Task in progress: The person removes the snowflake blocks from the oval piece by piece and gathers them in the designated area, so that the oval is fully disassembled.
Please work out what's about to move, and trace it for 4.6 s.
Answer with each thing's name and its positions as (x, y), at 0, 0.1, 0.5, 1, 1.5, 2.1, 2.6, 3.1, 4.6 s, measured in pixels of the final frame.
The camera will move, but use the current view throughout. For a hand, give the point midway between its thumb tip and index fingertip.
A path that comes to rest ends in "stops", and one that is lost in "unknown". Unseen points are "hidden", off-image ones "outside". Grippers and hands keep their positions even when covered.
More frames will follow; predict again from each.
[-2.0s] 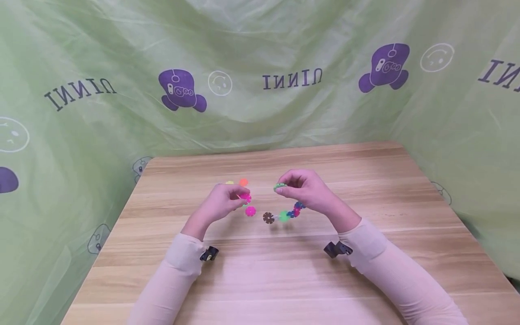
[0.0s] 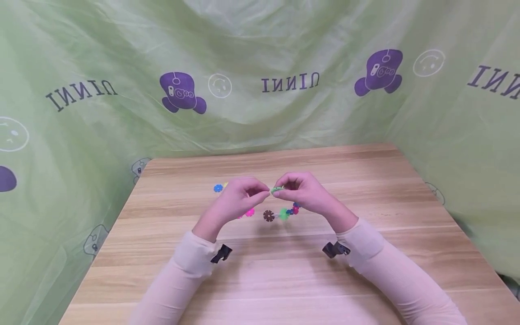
green snowflake block: (276, 190) (276, 189) (275, 190) (265, 185) (264, 186) (265, 188) (264, 189) (255, 187) (222, 208)
left hand: (268, 196) (269, 196) (271, 194) (260, 191) (266, 190) (270, 194) (268, 194) (260, 189) (233, 194)

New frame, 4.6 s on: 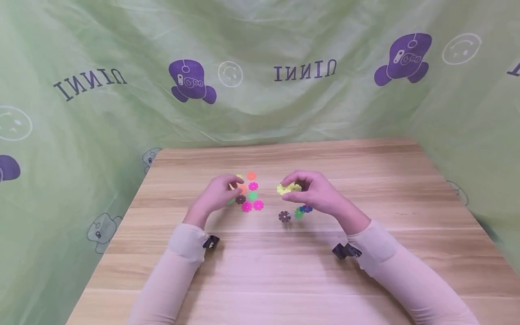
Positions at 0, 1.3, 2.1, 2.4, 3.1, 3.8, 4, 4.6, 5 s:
yellow snowflake block: (283, 189) (280, 186) (279, 187) (280, 187) (280, 186) (274, 185) (274, 185) (265, 191) (266, 192)
left hand: (242, 188) (279, 192) (283, 192) (284, 192) (283, 192) (278, 189) (278, 187) (268, 193) (266, 193)

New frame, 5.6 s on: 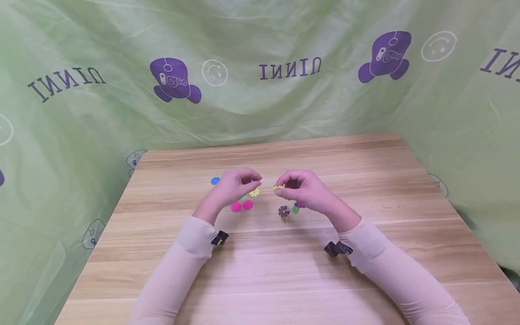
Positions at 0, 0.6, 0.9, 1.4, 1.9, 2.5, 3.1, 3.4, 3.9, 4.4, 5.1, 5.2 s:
yellow snowflake block: (278, 188) (278, 189) (279, 189) (274, 187) (271, 187) (273, 187) (271, 189) (272, 190) (271, 189) (267, 186) (262, 200) (262, 200)
left hand: (261, 184) (273, 189) (275, 192) (268, 188) (265, 188) (272, 190) (272, 193) (273, 195) (272, 194) (269, 189) (262, 198) (262, 197)

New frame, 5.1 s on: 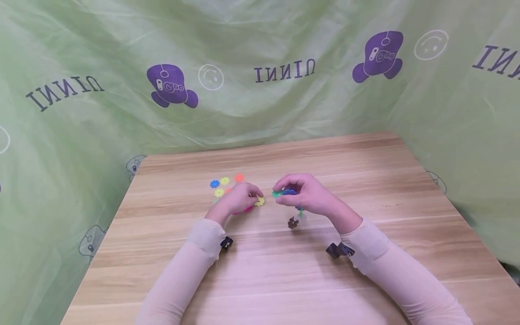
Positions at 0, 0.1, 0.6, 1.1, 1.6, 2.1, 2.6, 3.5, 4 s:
left hand: (260, 199) (260, 199) (257, 195) (270, 195) (273, 200) (267, 197) (273, 197) stops

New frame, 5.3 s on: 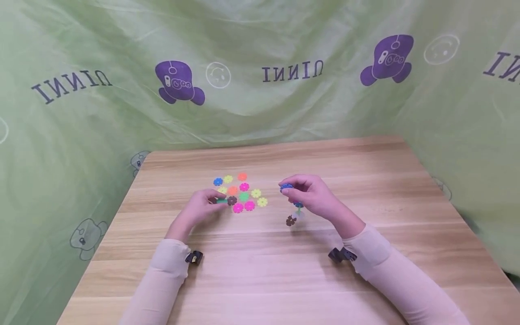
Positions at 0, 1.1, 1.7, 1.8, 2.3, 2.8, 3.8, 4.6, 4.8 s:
chain of linked multicolored snowflake blocks: (298, 205) (289, 207) (289, 208) (289, 208) (290, 207) (287, 206) (284, 207) stops
teal green snowflake block: (221, 200) (217, 208) (220, 211) (220, 211) (220, 211) (220, 211) hidden hidden hidden
left hand: (226, 203) (220, 209) (221, 207) (221, 206) (229, 199) (239, 194) (254, 193) (263, 199) (264, 200)
right hand: (282, 191) (273, 194) (273, 195) (273, 196) (273, 196) (271, 194) (270, 197) stops

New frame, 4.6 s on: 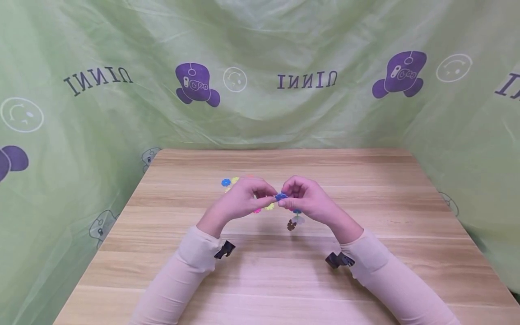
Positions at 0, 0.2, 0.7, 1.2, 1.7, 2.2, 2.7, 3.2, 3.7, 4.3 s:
chain of linked multicolored snowflake blocks: (296, 210) (296, 210) (288, 199) stops

